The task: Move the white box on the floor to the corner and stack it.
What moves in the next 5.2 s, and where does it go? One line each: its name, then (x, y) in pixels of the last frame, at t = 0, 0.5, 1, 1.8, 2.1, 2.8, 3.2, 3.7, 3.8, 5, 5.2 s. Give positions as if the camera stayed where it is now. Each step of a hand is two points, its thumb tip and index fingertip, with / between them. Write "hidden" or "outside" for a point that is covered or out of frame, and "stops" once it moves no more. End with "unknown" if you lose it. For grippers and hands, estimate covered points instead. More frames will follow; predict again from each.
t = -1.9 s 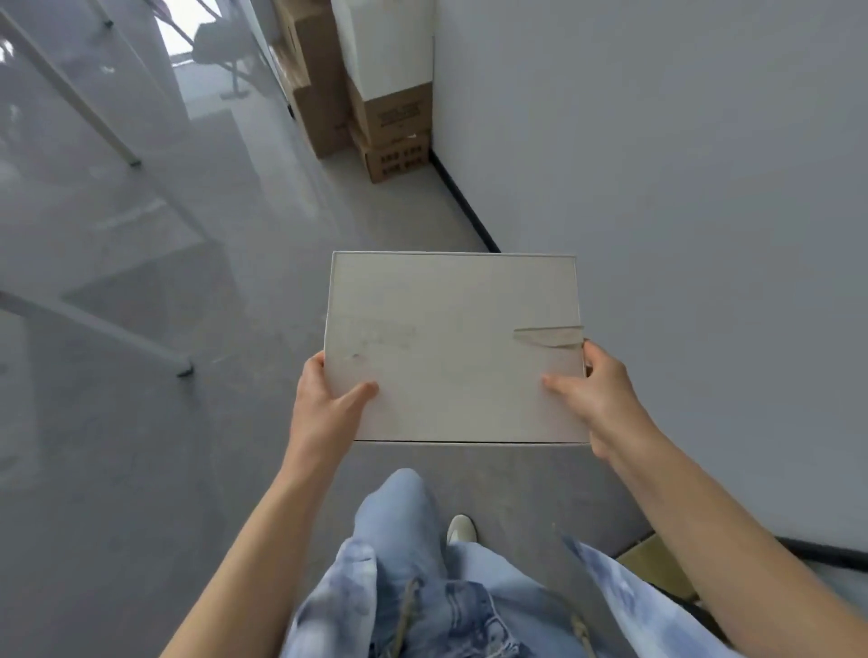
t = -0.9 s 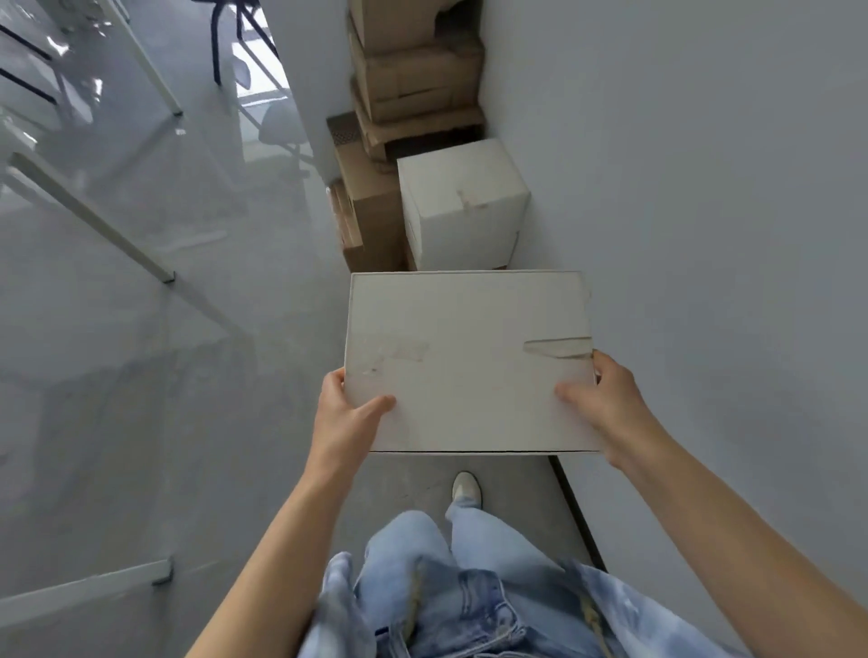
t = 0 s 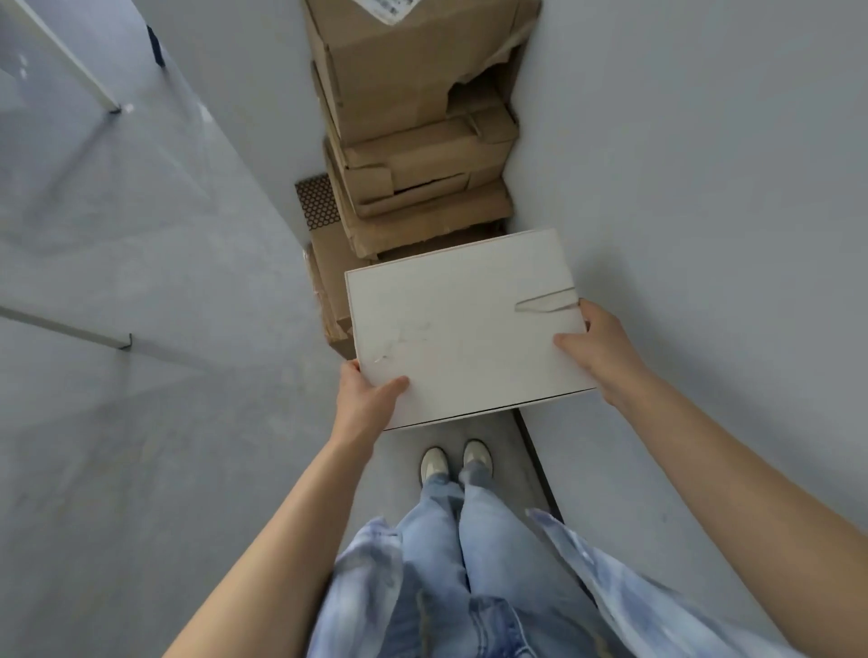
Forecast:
white box with tape on its short edge: (468, 327) (466, 329) (476, 314) (486, 299) (492, 297) (492, 297) (492, 297) hidden hidden hidden hidden
left hand: (403, 378)/(373, 367) (412, 359)/(383, 354) (425, 336)/(410, 311) (434, 322)/(399, 311) (424, 315)/(412, 296) (493, 474)/(508, 465) outside outside outside unknown
right hand: (561, 341)/(551, 313) (556, 318)/(555, 294) (565, 318)/(565, 334) (575, 317)/(577, 321) (590, 332)/(584, 344) (598, 636)/(618, 613) outside outside outside unknown

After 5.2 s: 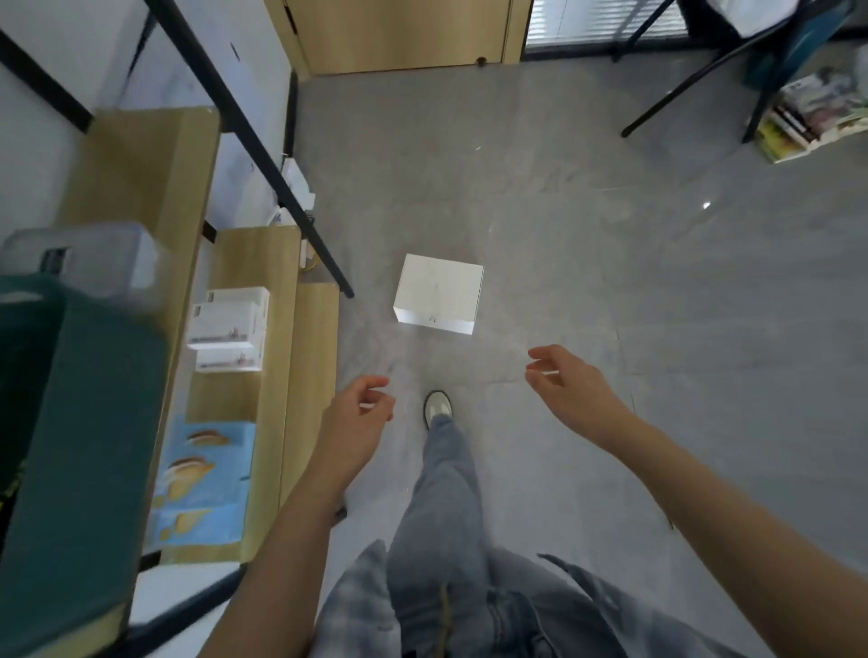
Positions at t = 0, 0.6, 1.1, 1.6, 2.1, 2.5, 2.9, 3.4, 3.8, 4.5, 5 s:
white box with tape across its middle: (438, 292) (438, 292) (438, 292) (442, 299) (448, 266) (451, 196) (431, 157) (382, 195) (368, 362) outside outside
left hand: (386, 396)/(389, 382) (406, 247)/(407, 245) (405, 288)/(394, 286) (409, 291)/(403, 296) (404, 253)/(396, 261) (382, 179)/(372, 189) (339, 142)/(327, 158) (316, 235)/(305, 253) (378, 486)/(385, 503) outside outside
right hand: (531, 368)/(530, 352) (491, 235)/(496, 239) (477, 283)/(489, 288) (466, 296)/(471, 297) (477, 257)/(486, 256) (498, 171)/(509, 171) (497, 120)/(507, 120) (454, 128)/(453, 122) (410, 273)/(397, 260) outside outside

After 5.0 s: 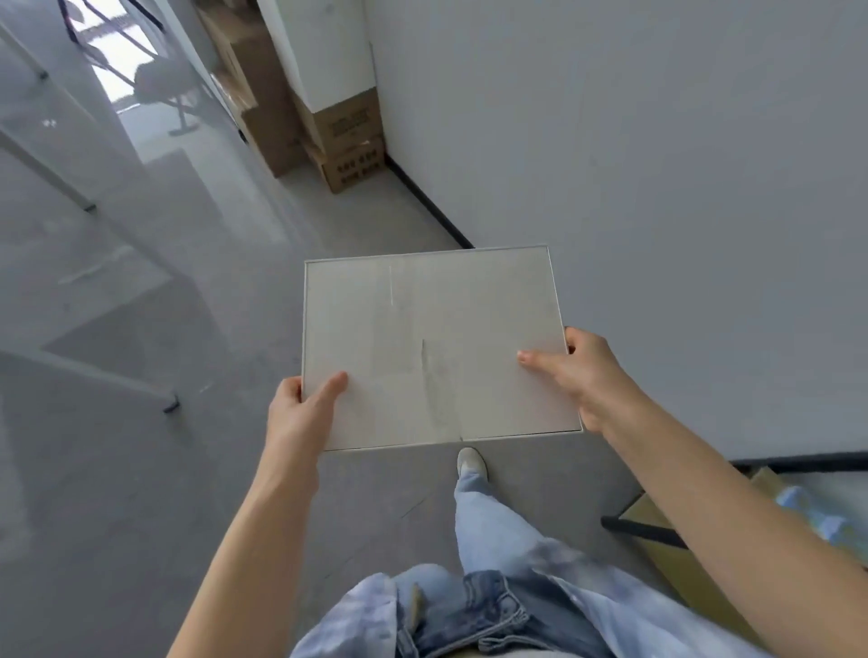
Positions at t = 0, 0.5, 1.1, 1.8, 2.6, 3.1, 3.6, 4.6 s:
white box with tape across its middle: (435, 349) (346, 150) outside outside outside outside outside outside
left hand: (340, 370)/(329, 378) (276, 177)/(271, 195) outside/(206, 14) outside outside outside outside outside
right hand: (516, 354)/(526, 341) (408, 144)/(415, 137) outside outside outside outside outside outside

